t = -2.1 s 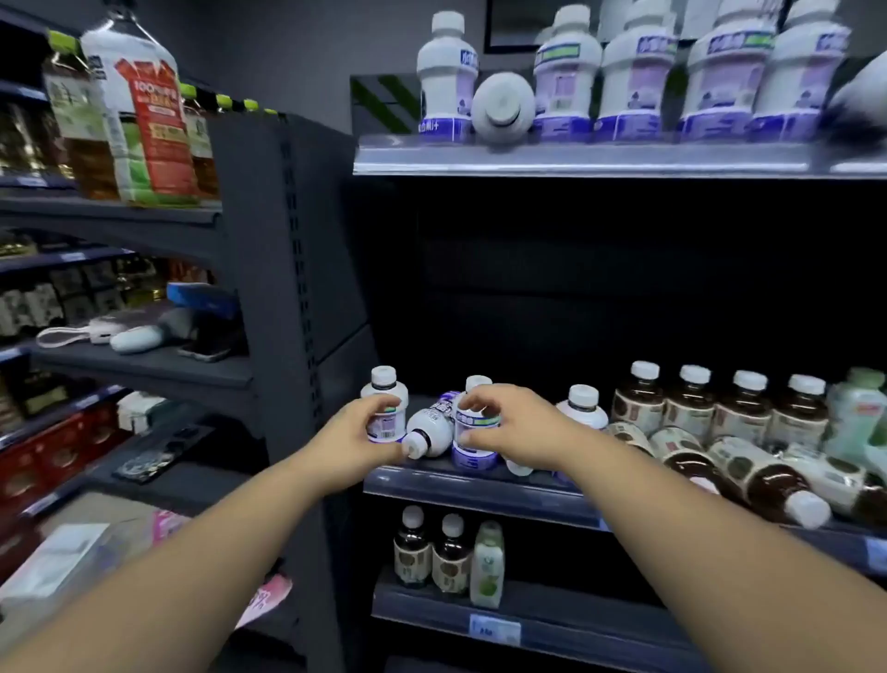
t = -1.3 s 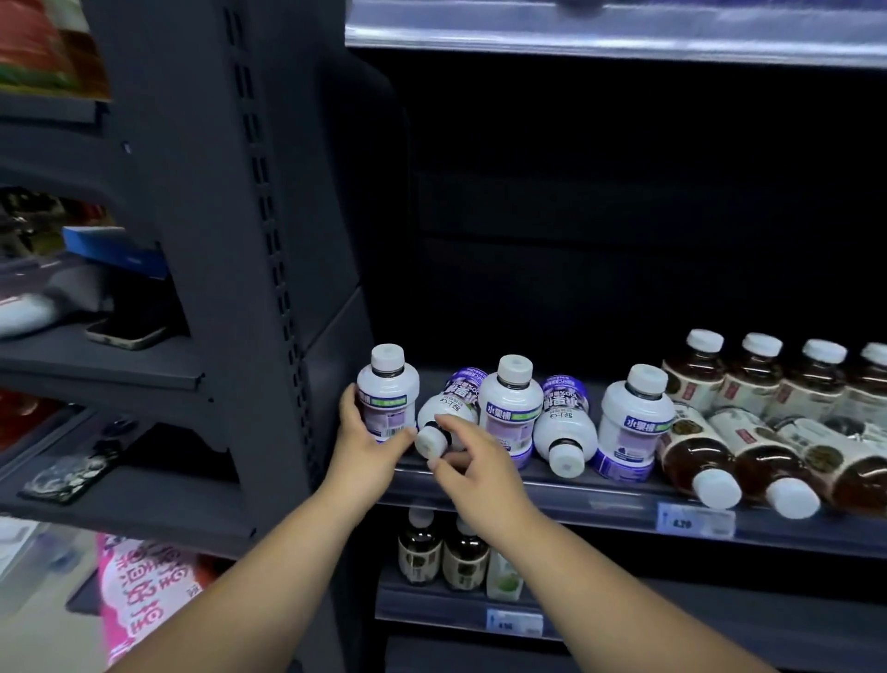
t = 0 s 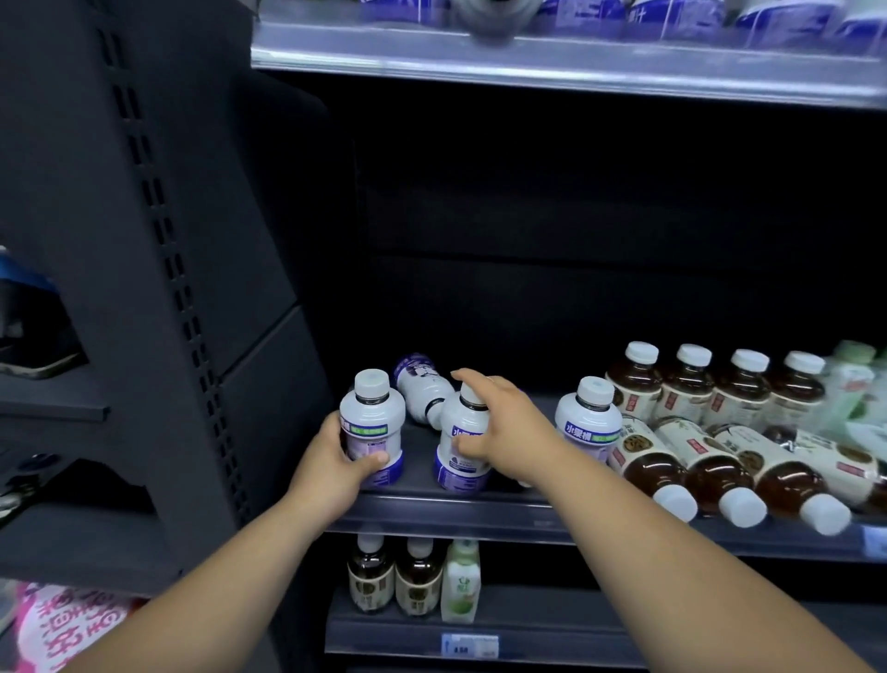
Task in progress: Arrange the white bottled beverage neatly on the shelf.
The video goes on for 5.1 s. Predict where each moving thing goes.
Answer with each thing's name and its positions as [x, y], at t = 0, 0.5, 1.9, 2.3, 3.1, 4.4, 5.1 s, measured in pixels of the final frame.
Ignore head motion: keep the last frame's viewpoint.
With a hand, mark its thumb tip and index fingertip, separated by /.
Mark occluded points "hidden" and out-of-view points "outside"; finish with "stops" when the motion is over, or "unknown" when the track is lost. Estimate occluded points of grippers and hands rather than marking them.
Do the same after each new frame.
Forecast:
white bottle with purple label: [371, 429] [357, 426] [360, 409] [360, 414] [354, 426] [341, 427] [344, 429]
white bottle with purple label: [423, 390] [423, 390] [468, 363] [431, 400] [416, 428] stops
white bottle with purple label: [464, 437] [493, 439] [545, 432] stops
left hand: [386, 457]/[365, 416] [370, 457]/[351, 414] [384, 446]/[361, 404] [389, 418]/[357, 384] [376, 466]/[352, 405] [374, 477]/[337, 430] [371, 474]/[332, 419]
right hand: [457, 440]/[454, 369] [487, 442]/[479, 374] [468, 397]/[490, 374] [440, 423]/[472, 380] [408, 470]/[438, 401] [405, 469]/[422, 420] [409, 471]/[430, 413]

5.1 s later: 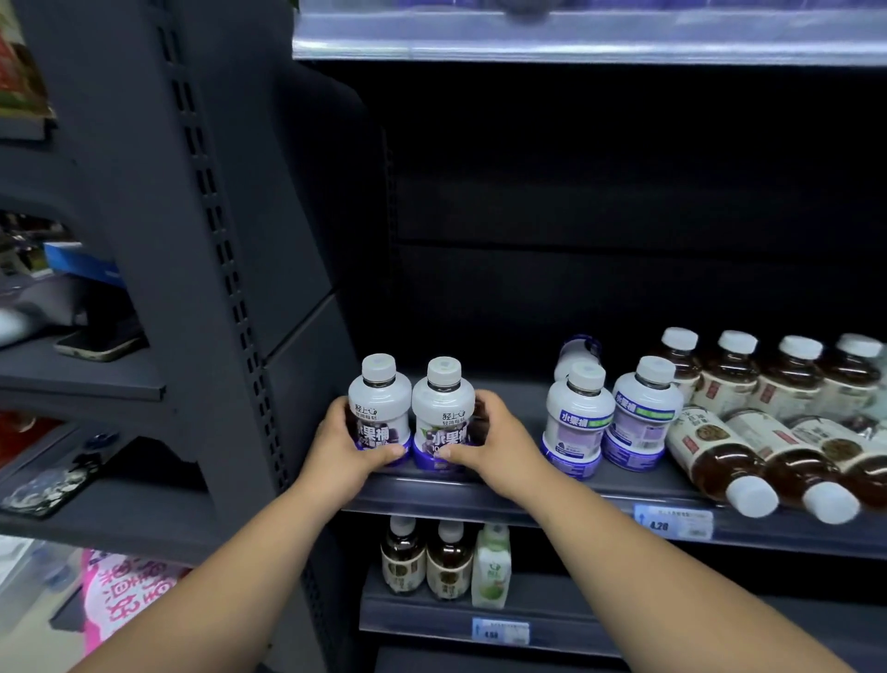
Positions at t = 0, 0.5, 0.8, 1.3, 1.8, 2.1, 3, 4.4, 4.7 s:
white bottle with purple label: [577, 420] [577, 420] [555, 424] [502, 419] [511, 421] [510, 421] [503, 421] [504, 422] [506, 430]
white bottle with purple label: [642, 412] [642, 412] [642, 412] [642, 412] [642, 412] [645, 412] [566, 424] stops
left hand: [403, 457]/[366, 405] [471, 414]/[455, 332] [464, 415]/[463, 355] [484, 382]/[482, 343] [546, 382]/[524, 359] [549, 383]/[514, 371] [527, 390]/[521, 369] [524, 393]/[523, 373] [552, 398]/[551, 362]
right hand: [440, 455]/[461, 399] [572, 407]/[601, 346] [536, 440]/[577, 373] [494, 460]/[533, 393] [560, 424]/[584, 365] [635, 366]/[656, 333] [555, 383]/[556, 353] [563, 392]/[558, 374] [589, 357]/[585, 355]

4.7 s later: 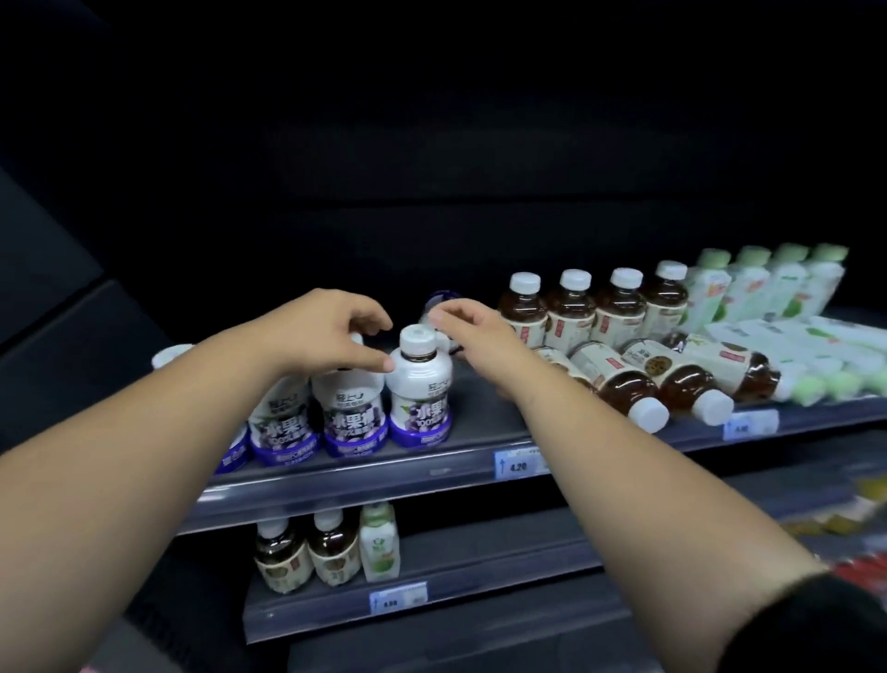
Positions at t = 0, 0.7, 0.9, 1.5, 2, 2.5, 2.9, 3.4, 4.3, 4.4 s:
white bottle with purple label: [441, 308] [441, 310] [441, 313] [451, 344] [487, 371] [485, 384] [486, 382] [488, 384] [472, 384] [469, 385]
left hand: [391, 366]/[392, 326] [402, 381]/[398, 350] [400, 383]/[398, 350] [400, 385]/[397, 357] [428, 359]/[415, 322] [433, 341]/[427, 324] [434, 345]/[434, 329] [432, 347]/[432, 329] [407, 341]/[422, 327] [406, 341]/[421, 325]
right hand: [430, 315]/[430, 313] [411, 331]/[441, 302] [419, 335]/[447, 306] [455, 339]/[481, 314] [486, 332]/[507, 273] [467, 345]/[475, 327] [482, 355]/[471, 326] [490, 361]/[463, 327] [462, 359]/[454, 320] [464, 361]/[453, 313]

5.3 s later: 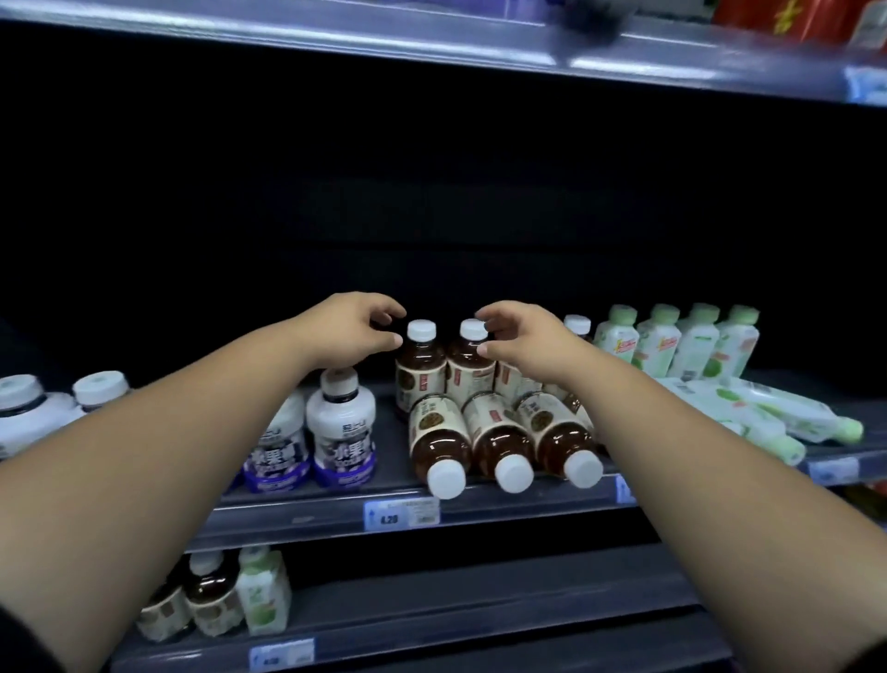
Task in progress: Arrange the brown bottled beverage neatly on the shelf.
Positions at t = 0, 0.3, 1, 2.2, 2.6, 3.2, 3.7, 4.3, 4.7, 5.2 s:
brown bottle with white cap: [420, 366] [423, 366] [416, 369] [417, 344] stops
brown bottle with white cap: [516, 380] [516, 380] [516, 380] [514, 367] [517, 367] [516, 368] [521, 369] [534, 367] [532, 355] [532, 355]
brown bottle with white cap: [577, 329] [577, 329] [577, 329] [577, 329] [577, 329] [566, 360] [565, 361] [572, 366] stops
left hand: [402, 340]/[405, 310] [429, 334]/[430, 306] [425, 338]/[420, 323] [480, 332]/[478, 320] [482, 331]/[480, 319] [481, 331]/[477, 318] [540, 336]/[539, 313] [537, 328]/[525, 304] [500, 365]/[492, 333] [470, 516]/[452, 430]
right hand: [475, 349]/[473, 314] [489, 333]/[481, 304] [464, 330]/[456, 311] [509, 340]/[500, 321] [519, 334]/[506, 312] [562, 339]/[550, 324] [558, 337]/[552, 314] [560, 332]/[544, 320] [541, 352]/[528, 315] [493, 483]/[484, 421]

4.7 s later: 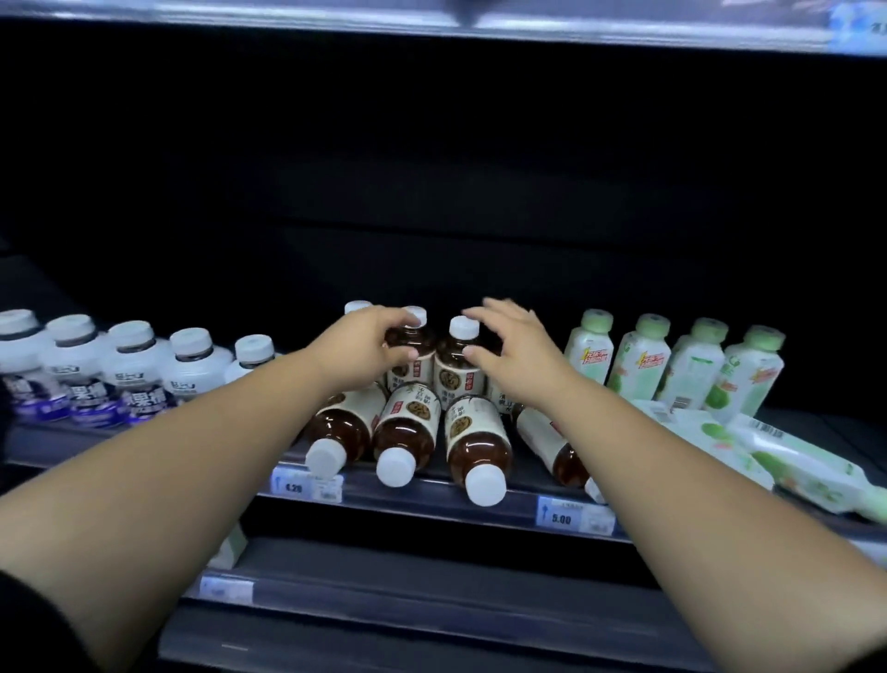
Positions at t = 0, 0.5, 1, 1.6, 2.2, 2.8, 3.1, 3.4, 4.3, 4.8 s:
brown bottle with white cap: [358, 312] [358, 312] [358, 312] [358, 312] [358, 312] [358, 312] [358, 312] [352, 331] [341, 331] [354, 336]
brown bottle with white cap: [502, 389] [502, 389] [502, 389] [502, 389] [502, 389] [502, 389] [502, 389] [502, 389] [502, 389] [505, 366]
brown bottle with white cap: [341, 429] [346, 425] [338, 422] [337, 401] [329, 400] [322, 400] [323, 398] [332, 399] stops
brown bottle with white cap: [405, 432] [398, 432] [399, 429] [402, 408] [391, 409] stops
left hand: [416, 354]/[420, 321] [344, 498]/[360, 413] [338, 482]/[319, 438] [339, 359]/[352, 335] [339, 362]/[348, 338] [335, 359]/[346, 345] [340, 356]/[350, 341] [361, 308]/[361, 290] [356, 330]/[368, 316] [445, 325]/[456, 293]
right hand: [466, 346]/[465, 307] [368, 470]/[383, 408] [376, 485]/[402, 447] [387, 356]/[398, 343] [373, 359]/[382, 348] [380, 361]/[386, 352] [379, 354]/[385, 347] [394, 311]/[399, 287] [388, 330]/[383, 319] [484, 340]/[491, 309]

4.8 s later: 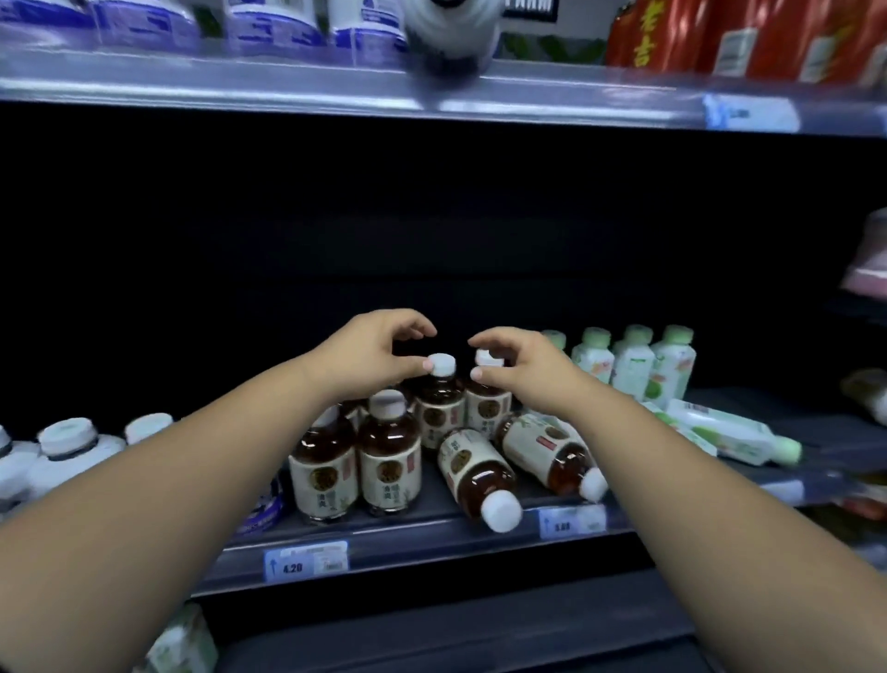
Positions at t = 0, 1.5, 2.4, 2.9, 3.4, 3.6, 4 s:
brown bottle with white cap: [439, 401] [439, 401] [439, 401] [439, 401] [439, 401] [438, 374] [434, 384]
brown bottle with white cap: [486, 393] [481, 375] stops
brown bottle with white cap: [478, 477] [483, 449] [476, 448] [442, 452] stops
brown bottle with white cap: [550, 454] [548, 441] [537, 436] [503, 441] stops
left hand: [433, 364]/[438, 333] [508, 444]/[490, 423] [495, 405]/[496, 383] [457, 410]/[464, 386] [464, 387]/[463, 380] [448, 347]/[445, 338] [452, 375]/[453, 354]
right hand: [469, 372]/[467, 342] [545, 439]/[557, 398] [540, 427]/[542, 382] [507, 433]/[507, 387] [502, 385]/[500, 363] [499, 351]/[501, 331] [480, 356]/[476, 339]

